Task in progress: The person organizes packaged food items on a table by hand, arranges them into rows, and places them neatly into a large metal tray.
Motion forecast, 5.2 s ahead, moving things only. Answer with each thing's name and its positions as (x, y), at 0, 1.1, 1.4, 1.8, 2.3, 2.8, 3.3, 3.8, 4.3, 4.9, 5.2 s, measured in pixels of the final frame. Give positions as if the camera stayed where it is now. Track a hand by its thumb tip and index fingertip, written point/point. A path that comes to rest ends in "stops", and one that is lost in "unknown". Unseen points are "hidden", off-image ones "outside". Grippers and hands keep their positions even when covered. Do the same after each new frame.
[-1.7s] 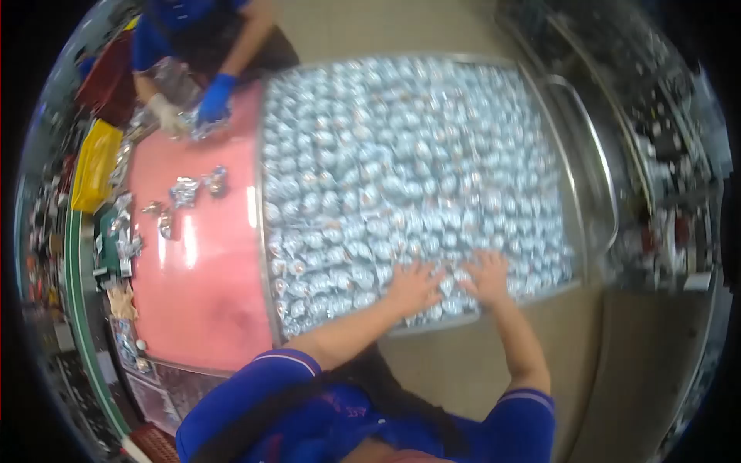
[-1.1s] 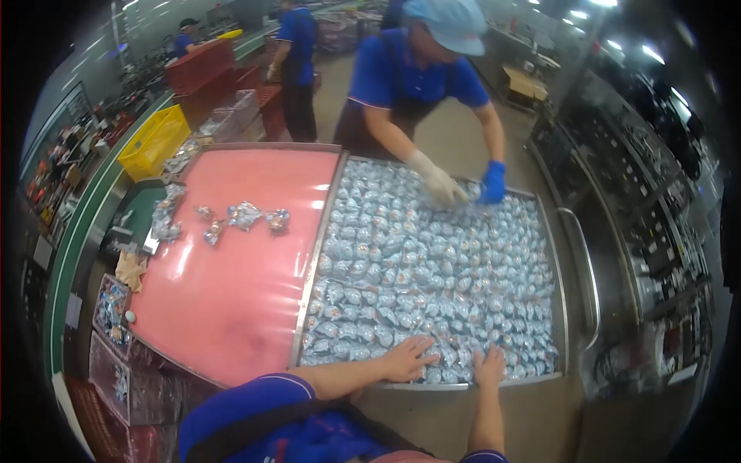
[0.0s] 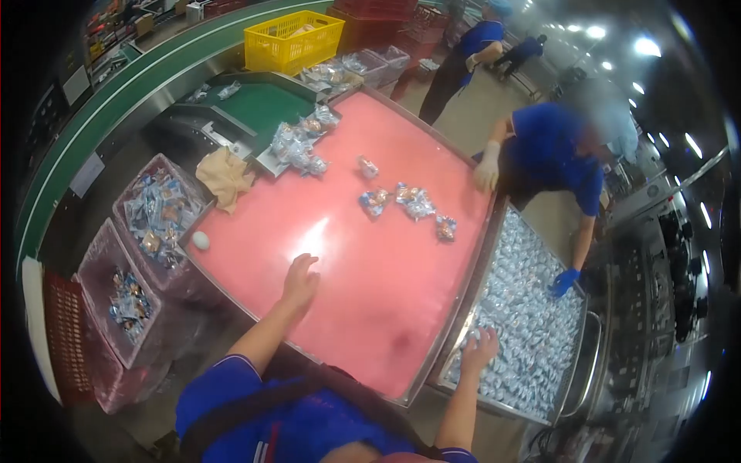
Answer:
left hand: (316, 275)/(315, 260) (325, 190)/(328, 165) (344, 229)/(350, 210) (346, 225)/(348, 209) (347, 227)/(350, 214) (347, 230)/(349, 216) (347, 230)/(349, 216) (347, 230)/(349, 216) (347, 229)/(348, 215) (347, 221)/(347, 204) (334, 179)/(326, 155)
right hand: (475, 338)/(481, 328) (397, 315)/(414, 305) (397, 314)/(414, 304) (403, 313)/(416, 303) (434, 290)/(447, 286) stops

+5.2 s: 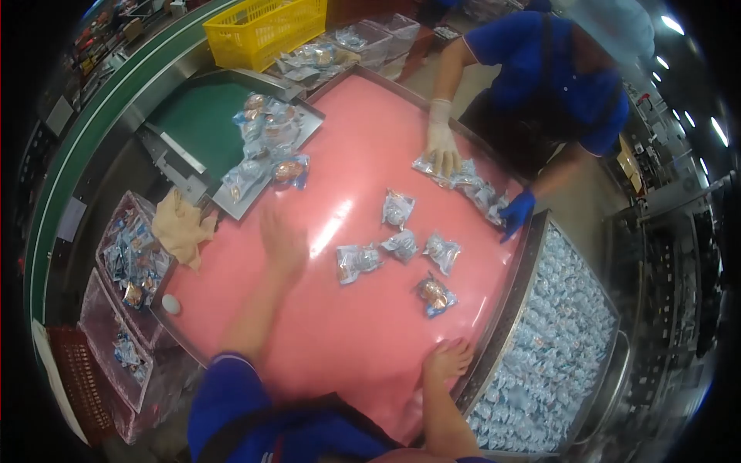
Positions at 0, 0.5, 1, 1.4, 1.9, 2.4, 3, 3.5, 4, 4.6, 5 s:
silver-blue food packet: (289, 171) (311, 174) (389, 271) (389, 336) stops
silver-blue food packet: hidden hidden hidden hidden hidden hidden (276, 136) (352, 229) (400, 285) stops
silver-blue food packet: (357, 262) (357, 262) (410, 316) (432, 339) stops
left hand: (304, 227)/(287, 196) (315, 168)/(312, 149) (393, 283)/(398, 267) (412, 299)/(417, 276) (437, 306)/(447, 290) (288, 147)/(273, 122) (275, 135)/(268, 122) (348, 240)/(353, 219) (391, 290)/(406, 276) stops

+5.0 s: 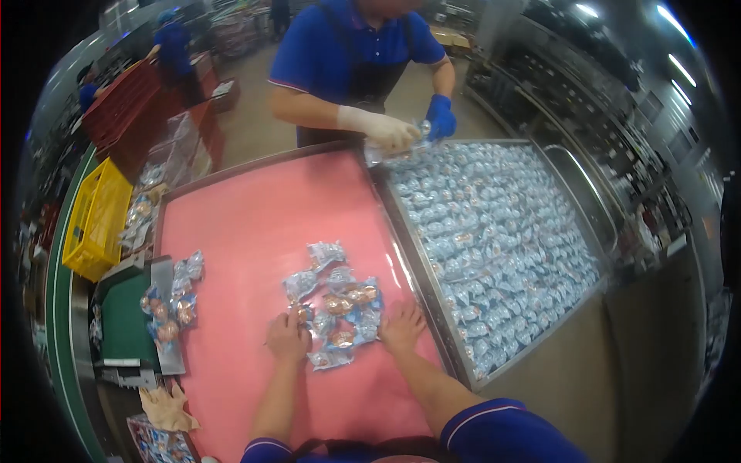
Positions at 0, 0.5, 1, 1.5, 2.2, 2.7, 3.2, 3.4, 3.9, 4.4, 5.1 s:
silver-blue food packet: (330, 358) (330, 358) (330, 358) (330, 358) (330, 358) (330, 358) (330, 358) (330, 358) (330, 358) (330, 358) (319, 368)
left hand: (301, 328)/(296, 308) (303, 329)/(297, 307) (300, 326)/(296, 305) (301, 326)/(293, 303) (301, 327)/(291, 308) (298, 326)/(289, 307) (298, 326)/(289, 308) (299, 326)/(289, 308) (298, 324)/(291, 305) (292, 354)/(276, 333) (292, 376)/(284, 363)
right hand: (384, 316)/(398, 302) (386, 315)/(400, 303) (385, 314)/(399, 301) (385, 314)/(398, 303) (384, 314)/(398, 302) (384, 315)/(398, 302) (384, 314)/(398, 301) (383, 314)/(398, 302) (383, 312)/(397, 299) (388, 321)/(397, 304) (319, 376)/(313, 361)

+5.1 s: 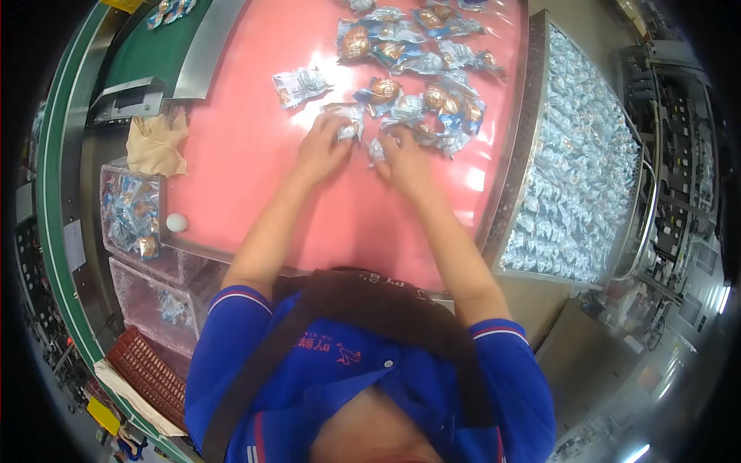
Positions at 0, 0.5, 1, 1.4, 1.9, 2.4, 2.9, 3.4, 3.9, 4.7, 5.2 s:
silver-blue food packet: (380, 150) (370, 163) (373, 163) (373, 163) (373, 163) (373, 163) (373, 163) hidden hidden hidden hidden
silver-blue food packet: (345, 120) (342, 159) (344, 162) (345, 162) (345, 165) (345, 165) (345, 165) hidden hidden hidden hidden
silver-blue food packet: (301, 86) (301, 86) (301, 86) (301, 86) (301, 86) (298, 84) (305, 114) (325, 151) hidden hidden hidden
silver-blue food packet: (421, 133) (421, 133) (412, 144) (403, 164) (403, 164) (403, 164) (403, 164) hidden hidden hidden hidden
silver-blue food packet: (453, 137) (453, 137) (453, 137) (449, 137) (425, 166) (427, 163) (427, 163) hidden hidden hidden hidden
silver-blue food packet: (408, 108) (408, 108) (408, 108) (408, 108) (408, 108) (437, 119) (501, 118) (455, 162) hidden hidden hidden
row of silver-blue food packets: hidden hidden hidden hidden hidden hidden hidden (381, 163) (373, 217) (374, 221) (522, 239)
left hand: (346, 143)/(347, 124) (340, 182)/(343, 168) (340, 186)/(346, 173) (341, 190)/(349, 173) (318, 144)/(319, 120) (327, 92)/(324, 80) (303, 149)/(307, 140) (363, 197)/(372, 160) (345, 235)/(358, 210) (349, 234)/(360, 207) (491, 254)/(520, 233)
right hand: (377, 159)/(383, 139) (382, 184)/(371, 164) (408, 168)/(406, 146) (443, 145)/(457, 127) (434, 184)/(427, 160) (428, 131)/(428, 114) (475, 126)/(481, 123) (401, 191)/(411, 153) (380, 248)/(393, 217) (381, 250)/(391, 218) (514, 268)/(534, 238)

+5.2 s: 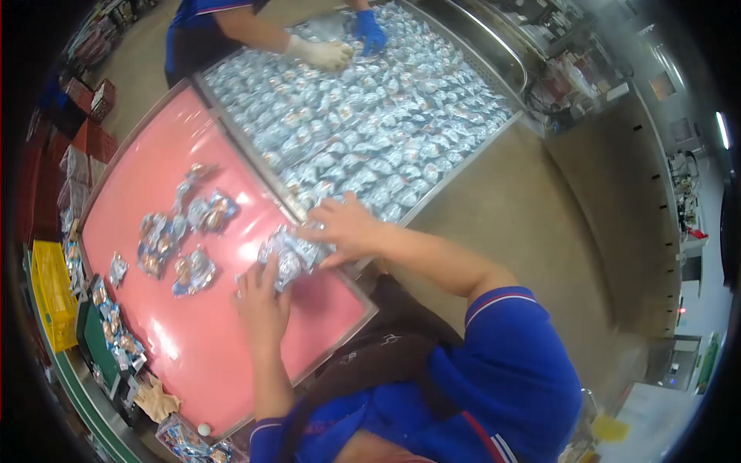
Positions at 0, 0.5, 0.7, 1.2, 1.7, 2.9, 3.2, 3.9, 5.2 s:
row of silver-blue food packets: (289, 251) (430, 106) (424, 121) (428, 125) (410, 123) hidden hidden hidden hidden
left hand: (287, 289)/(273, 257) (425, 126)/(423, 101) (425, 138)/(418, 121) (427, 139)/(418, 123) (396, 147)/(385, 128) outside unknown
right hand: (326, 267)/(299, 235) (450, 120)/(438, 96) (443, 128)/(433, 113) (436, 124)/(427, 111) (435, 118)/(430, 103) outside outside outside (181, 418)/(153, 435)

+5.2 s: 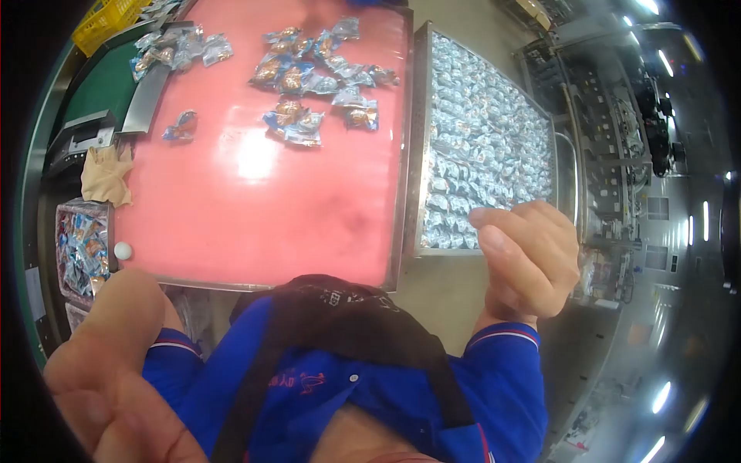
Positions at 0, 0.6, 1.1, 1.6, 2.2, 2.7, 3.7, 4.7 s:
silver-blue food packet: (286, 115) (286, 115) (290, 108) (284, 101) (281, 157) (281, 158) (283, 164) hidden
silver-blue food packet: (303, 130) (303, 130) (321, 127) (336, 158) (307, 153) (305, 156) (305, 156) hidden
silver-blue food packet: (361, 117) (361, 117) (361, 117) (361, 117) (361, 117) (354, 127) (324, 163) (324, 163)
silver-blue food packet: (348, 100) (348, 100) (348, 100) (348, 100) (348, 100) (348, 100) (339, 107) (347, 160)
silver-blue food packet: (181, 127) (181, 127) (181, 127) (181, 127) (181, 127) (181, 127) (177, 117) (287, 151)
silver-blue food packet: hidden hidden hidden hidden hidden hidden (165, 83) (221, 111)
silver-blue food packet: hidden hidden hidden hidden (358, 77) (358, 77) (358, 77) (381, 128)
left hand: (148, 457)/(133, 435) (241, 134)/(252, 118) (280, 117)/(282, 110) (277, 102)/(279, 95) (272, 158)/(259, 142) (289, 171)/(278, 150) (194, 126)/(184, 106) (216, 114)/(205, 96)
right hand: (467, 239)/(477, 226) (344, 151)/(336, 143) (318, 137)/(322, 118) (327, 159)/(340, 151) (311, 161)/(321, 144) (353, 123)/(361, 117) (351, 100)/(340, 93) (386, 137)/(383, 126)

